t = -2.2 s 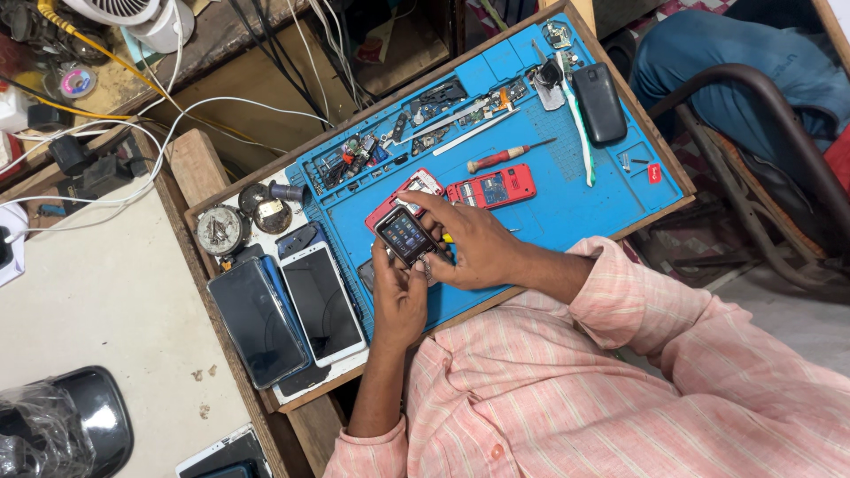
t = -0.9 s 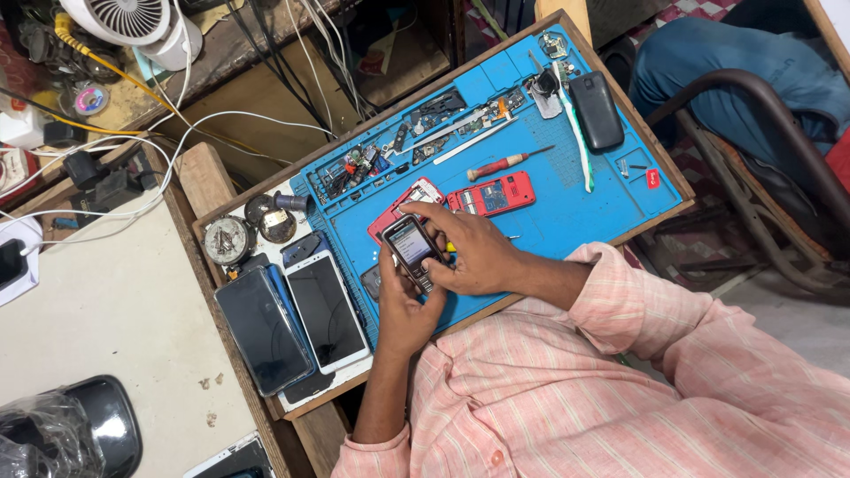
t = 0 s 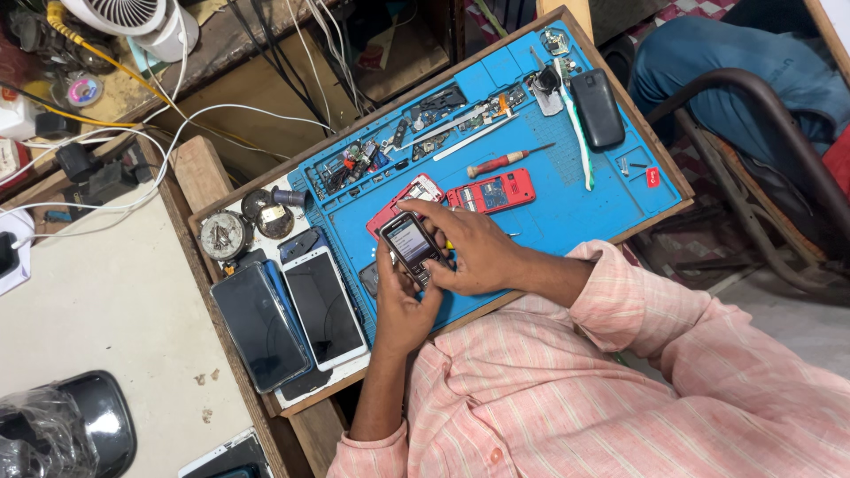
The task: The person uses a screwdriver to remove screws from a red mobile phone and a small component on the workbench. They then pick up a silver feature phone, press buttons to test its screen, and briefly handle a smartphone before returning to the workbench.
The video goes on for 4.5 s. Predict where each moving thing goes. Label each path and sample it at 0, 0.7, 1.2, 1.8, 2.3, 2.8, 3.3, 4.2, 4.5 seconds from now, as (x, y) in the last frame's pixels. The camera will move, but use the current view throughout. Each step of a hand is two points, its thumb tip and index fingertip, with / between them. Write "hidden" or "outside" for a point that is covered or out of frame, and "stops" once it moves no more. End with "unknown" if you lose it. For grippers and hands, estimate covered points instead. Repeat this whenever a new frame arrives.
silver feature phone with maroon back: (414, 248) (405, 247) (404, 250) (402, 250) (399, 253) (374, 266) (387, 259) (341, 254) (334, 264)
left hand: (437, 271)/(391, 223) (449, 277)/(378, 218) (446, 277)/(379, 220) (445, 278)/(374, 220) (442, 277)/(375, 222) (352, 267)/(381, 224) (376, 265)/(388, 227) (355, 257)/(298, 229) (318, 267)/(293, 241)
right hand: (433, 269)/(403, 200) (434, 253)/(408, 217) (431, 255)/(407, 217) (433, 255)/(407, 216) (430, 258)/(405, 222) (427, 267)/(404, 243) (429, 266)/(403, 242) (421, 284)/(400, 242) (421, 289)/(399, 253)

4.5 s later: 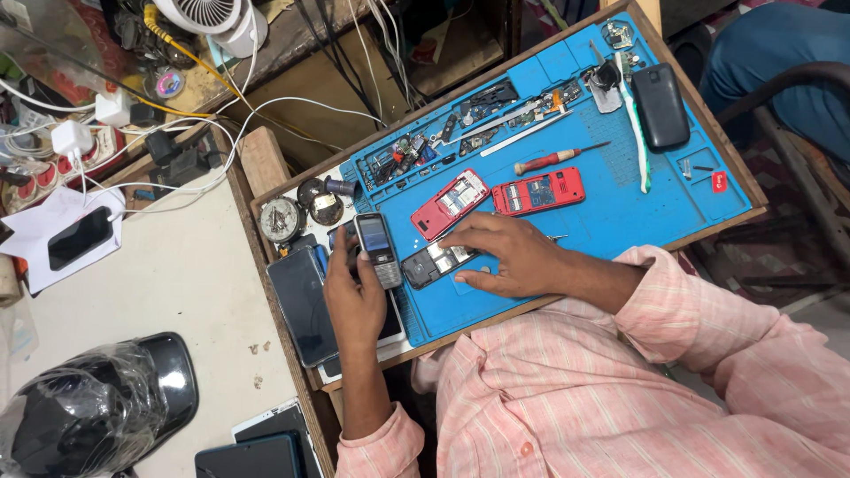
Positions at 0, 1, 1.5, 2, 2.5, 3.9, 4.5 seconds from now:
silver feature phone with maroon back: (379, 251) (375, 228) stops
large smartphone in clear case: (303, 308) (308, 303) (255, 315) (392, 272) (395, 285) (410, 286) (412, 284)
left hand: (362, 253)/(340, 226) (328, 295)/(268, 294) (234, 313)/(228, 303) (333, 306)/(376, 248) (330, 304)/(383, 251) (360, 287)/(410, 239) (347, 296)/(407, 238)
right hand: (461, 281)/(442, 245) (457, 281)/(439, 250) (457, 280)/(442, 250) (449, 302)/(438, 298) (450, 322)/(434, 301) (450, 328)/(423, 265) (459, 330)/(436, 268)

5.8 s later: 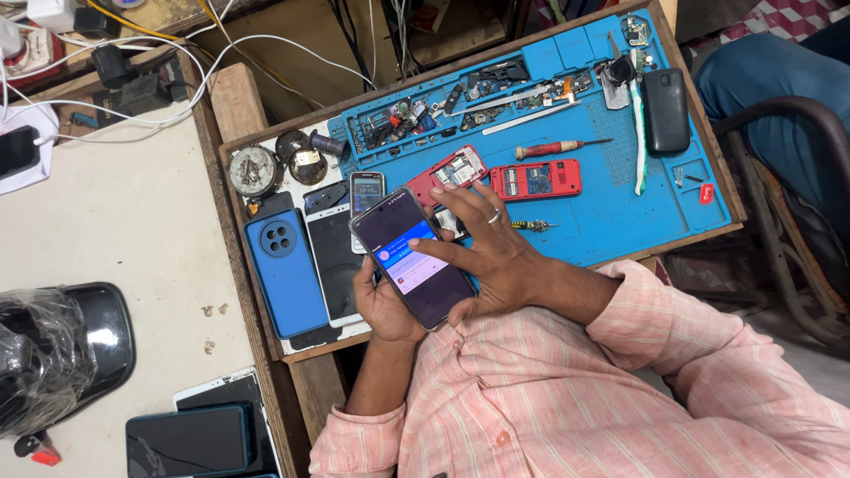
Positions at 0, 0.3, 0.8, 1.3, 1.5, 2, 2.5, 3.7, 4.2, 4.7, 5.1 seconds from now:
large smartphone in clear case: (413, 259) (408, 257) (408, 257) (406, 258) (404, 258) (401, 259) (362, 278) (371, 269) (400, 232) stops
left hand: (364, 260)/(413, 223) (361, 257)/(408, 228) (362, 257)/(415, 227) (359, 255)/(408, 221) (361, 256)/(415, 224) (362, 258)/(415, 224) (323, 258)/(371, 237) (311, 242)/(254, 217) (333, 167)/(301, 139) (332, 174)/(307, 138) (326, 170)/(297, 135)
right hand: (451, 326)/(417, 246) (464, 361)/(412, 285) (460, 337)/(417, 270) (447, 259)/(455, 271) (451, 280)/(422, 278) (449, 271)/(424, 273) (478, 245)/(467, 229) (469, 265)/(454, 233) (511, 204)/(465, 201) (486, 223)/(458, 214) (476, 236)/(459, 225)

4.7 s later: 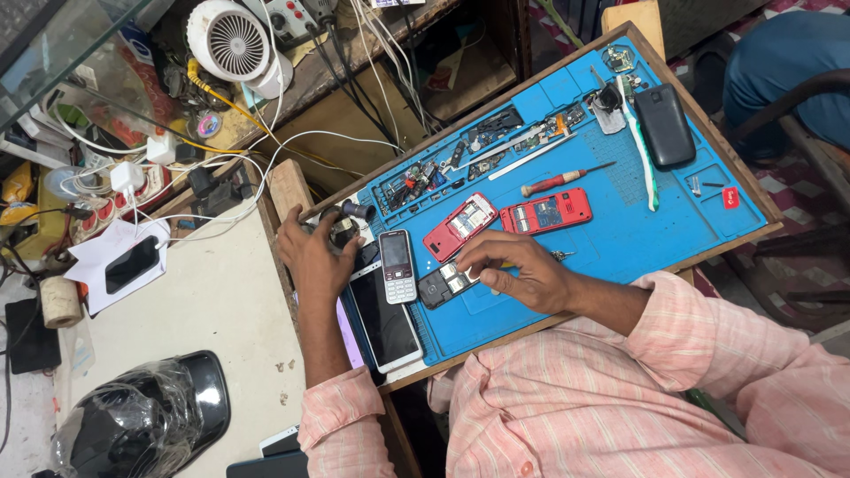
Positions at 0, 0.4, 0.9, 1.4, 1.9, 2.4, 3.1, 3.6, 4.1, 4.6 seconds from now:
small round dark tin with yellow rim: (343, 234) (336, 237) (425, 248) (464, 257) (464, 269) (468, 277) (464, 279) (466, 276) (471, 268) (471, 268)
small silver metal piece: hidden hidden hidden hidden hidden hidden hidden (438, 286) (449, 280) (456, 276)
left hand: (360, 242)/(336, 217) (353, 242)/(326, 217) (439, 265)/(411, 224) (480, 277)/(454, 239) (482, 286)/(463, 251) (458, 276)/(459, 261) (454, 280)/(451, 271) (432, 288)/(430, 281) (448, 292)/(446, 284) (461, 295)/(453, 285)
right hand: (481, 278)/(461, 270) (476, 289)/(464, 279) (480, 270)/(457, 235) (482, 269)/(456, 236) (479, 273)/(456, 249) (480, 271)/(453, 256) (478, 276)/(452, 262) (481, 267)/(455, 263) (488, 256)/(459, 257) (489, 254)/(460, 255)

